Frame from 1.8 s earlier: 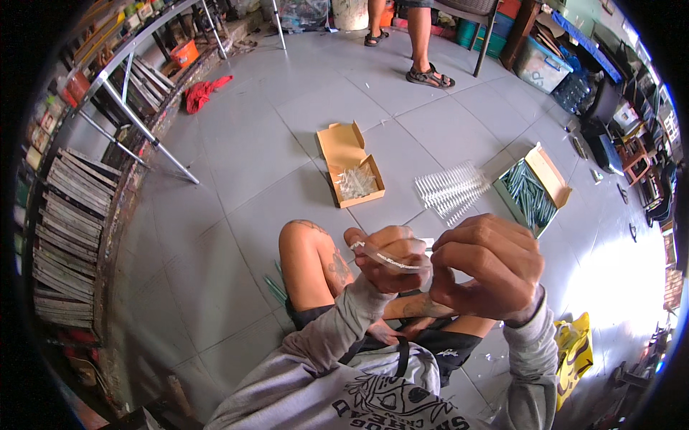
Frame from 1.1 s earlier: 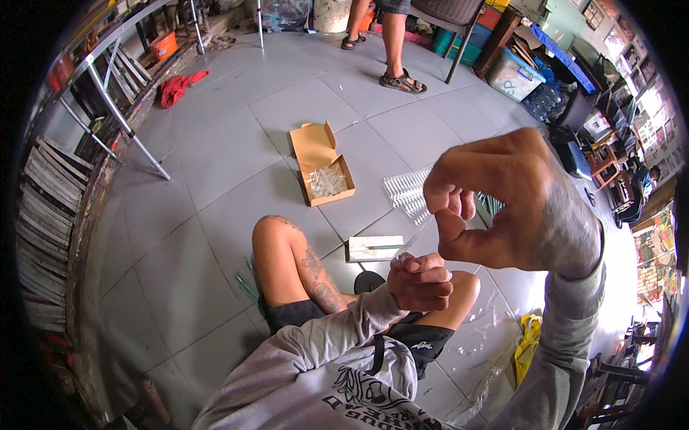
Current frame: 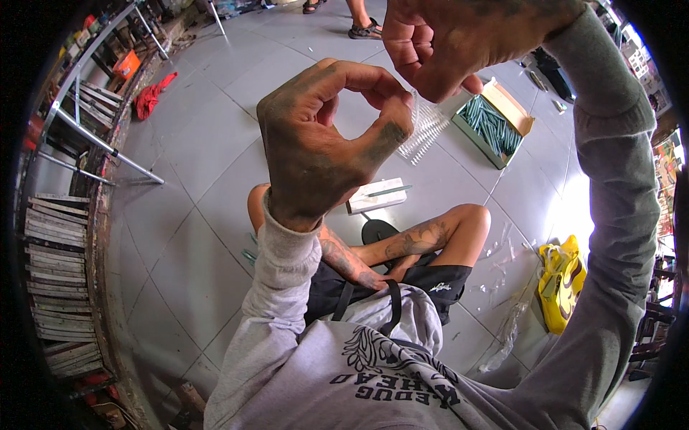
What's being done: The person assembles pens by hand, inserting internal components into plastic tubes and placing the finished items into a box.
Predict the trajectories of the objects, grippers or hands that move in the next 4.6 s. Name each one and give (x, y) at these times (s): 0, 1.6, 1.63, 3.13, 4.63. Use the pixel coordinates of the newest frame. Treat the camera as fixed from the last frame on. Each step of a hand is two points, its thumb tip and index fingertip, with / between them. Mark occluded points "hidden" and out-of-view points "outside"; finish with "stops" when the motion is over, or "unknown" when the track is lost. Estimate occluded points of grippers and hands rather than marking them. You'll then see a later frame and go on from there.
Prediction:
clear sticker strip with white lettering: (415, 99) outside outside (324, 72) (401, 180)
left hand: (400, 104)/(391, 87) outside outside (310, 32)/(307, 41) (380, 180)/(382, 183)
right hand: (418, 108)/(435, 86) (494, 89)/(470, 79) (483, 98)/(459, 84) (348, 134)/(346, 127) (425, 177)/(425, 180)

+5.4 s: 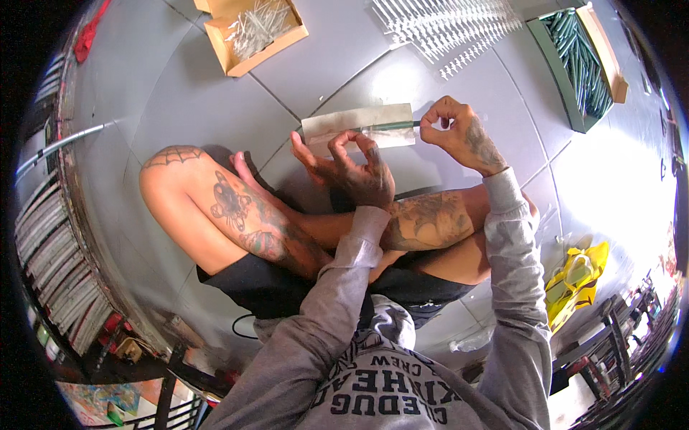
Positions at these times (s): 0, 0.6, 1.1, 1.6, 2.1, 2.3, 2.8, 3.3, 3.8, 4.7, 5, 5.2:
left hand: (358, 136)/(345, 138) (353, 131)/(353, 132) (360, 128)/(354, 131) (366, 126)/(346, 131) (365, 128)/(346, 131) (365, 127)/(346, 131) (363, 128)/(345, 132) (363, 129)/(347, 134) (361, 129)/(345, 133) (371, 129)/(353, 136) stops
right hand: (424, 130)/(426, 124) (416, 115)/(418, 114) (415, 113)/(418, 120) (419, 111)/(419, 114) (413, 115)/(417, 116) (413, 117)/(418, 115) (412, 118)/(418, 121) (412, 118)/(417, 120) (415, 121)/(421, 121) stops

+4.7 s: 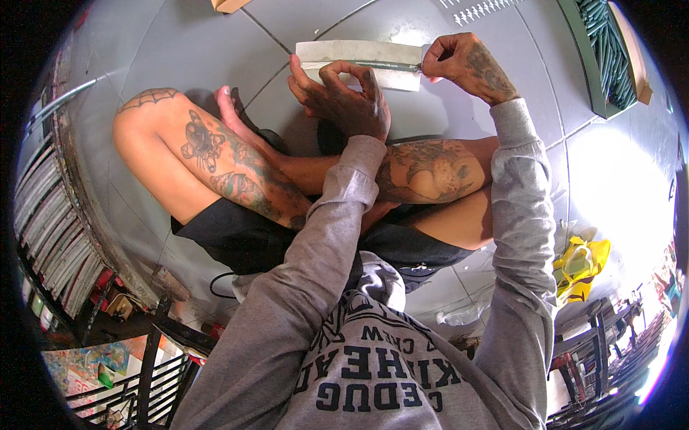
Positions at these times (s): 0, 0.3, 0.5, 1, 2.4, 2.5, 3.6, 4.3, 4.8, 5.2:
green pen: (389, 66) (389, 66) (389, 66) (389, 66) (377, 68) (376, 68) (375, 70) (390, 70) (367, 81) (438, 138)
clear sticker strip with white lettering: (388, 66) (387, 65) (387, 66) (386, 66) (383, 70) (383, 70) (383, 73) (403, 76) (390, 95) (449, 129)
left hand: (369, 66)/(349, 74) (372, 65)/(350, 73) (374, 66)/(350, 74) (374, 65)/(347, 74) (366, 65)/(345, 72) (369, 64)/(347, 72) (360, 66)/(346, 75) (351, 70)/(322, 54) (423, 147)/(421, 130) (457, 255)/(456, 206)
right hand: (427, 68)/(432, 67) (423, 67)/(429, 66) (423, 68)/(428, 67) (427, 69)/(432, 69) (423, 74)/(431, 73) (425, 75)/(432, 74) (406, 80)/(423, 69) (440, 90)/(448, 82) (421, 166)/(444, 156) (440, 234)/(442, 207)

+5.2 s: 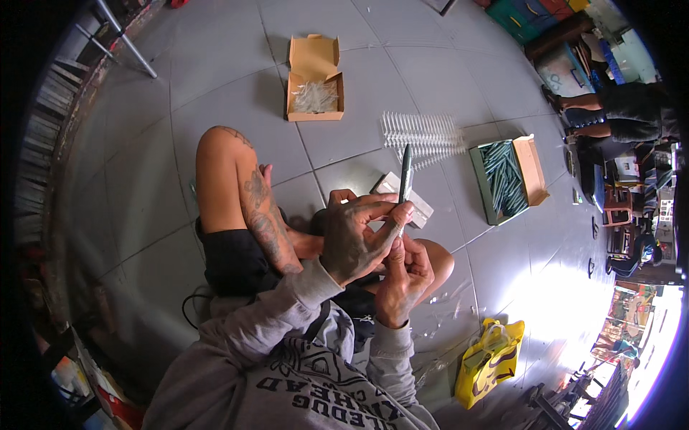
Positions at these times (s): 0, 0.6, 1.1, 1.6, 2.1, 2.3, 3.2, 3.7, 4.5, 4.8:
green pen: (404, 188) (420, 206) (438, 225) (437, 232) (418, 238) (412, 242) (383, 243) (359, 251) (319, 231) (304, 210)
clear sticker strip with white lettering: (404, 193) (420, 212) (437, 231) hidden hidden hidden (383, 254) (363, 244) (322, 225) (304, 216)
left hand: (409, 214)/(405, 216) (428, 211)/(416, 242) (432, 259)/(434, 260) (435, 259)/(436, 266) (422, 258)/(417, 270) (422, 257)/(420, 277) (389, 209)/(398, 199) (376, 186)/(377, 185) (328, 151)/(339, 145) (305, 157)/(314, 152)
right hand: (396, 240)/(395, 235) (404, 265)/(411, 255) (408, 282)/(413, 273) (404, 295)/(409, 284) (393, 295)/(401, 287) (387, 295)/(397, 288) (370, 306)/(374, 290) (379, 299)/(347, 282) (348, 269)/(288, 256) (292, 277)/(276, 265)

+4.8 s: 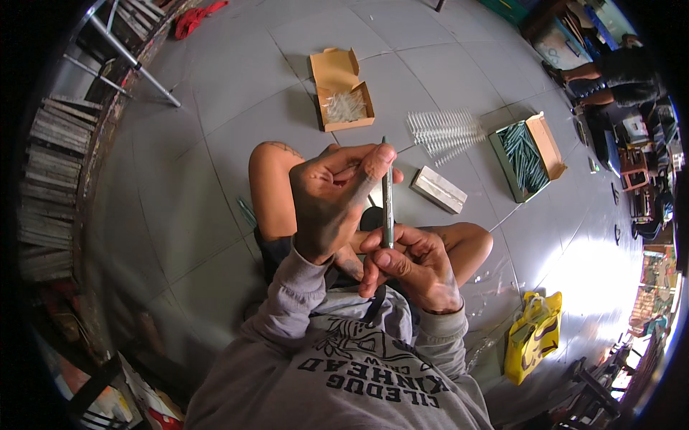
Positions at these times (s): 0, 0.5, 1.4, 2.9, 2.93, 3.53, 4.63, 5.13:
green pen: (388, 197) (388, 197) (394, 210) (214, 218) (217, 221) (237, 226) (313, 243) (368, 278)
left hand: (388, 155)/(388, 152) (388, 199)/(398, 197) (397, 233)/(402, 219) (218, 224)/(216, 217) (219, 225)/(216, 219) (240, 238)/(236, 234) (316, 260)/(319, 254) (355, 279)/(361, 286)
right hand: (382, 252)/(364, 247) (375, 254)/(355, 257) (380, 264)/(362, 265) (405, 259)/(397, 255) (405, 263)/(398, 258) (408, 261)/(407, 259) (370, 286)/(376, 276) (396, 329)/(404, 319)

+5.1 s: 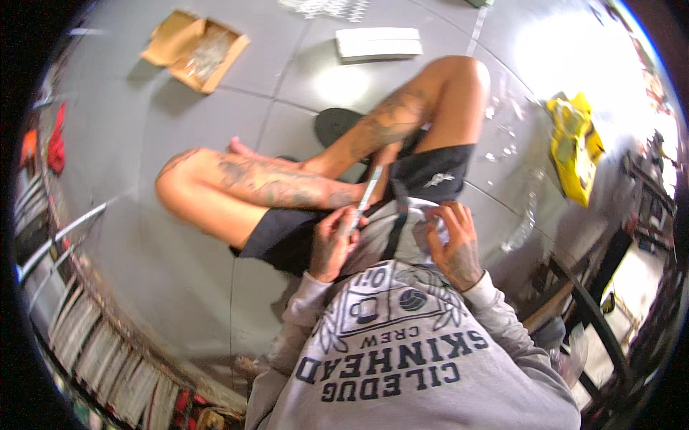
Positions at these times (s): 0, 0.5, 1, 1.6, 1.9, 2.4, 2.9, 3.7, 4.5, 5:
green pen: (366, 198) (381, 222) (381, 232) (368, 230) (361, 228) (336, 225) (310, 235) (304, 233) (315, 232) (325, 245)
left hand: (352, 210)/(366, 209) (383, 221)/(383, 210) (375, 238)/(377, 230) (375, 234)/(376, 226) (333, 228)/(332, 222) (300, 239)/(294, 210) (342, 237)/(334, 225) (347, 248)/(334, 232) (359, 254)/(345, 239) (364, 267)/(354, 253)
right hand: (432, 234)/(435, 218) (409, 239)/(404, 225) (398, 237)/(395, 230) (395, 237)/(392, 229) (408, 239)/(407, 226) (384, 242)/(391, 224) (369, 255)/(372, 232) (374, 260)/(373, 246) (380, 272)/(379, 261) (388, 276)/(386, 268)

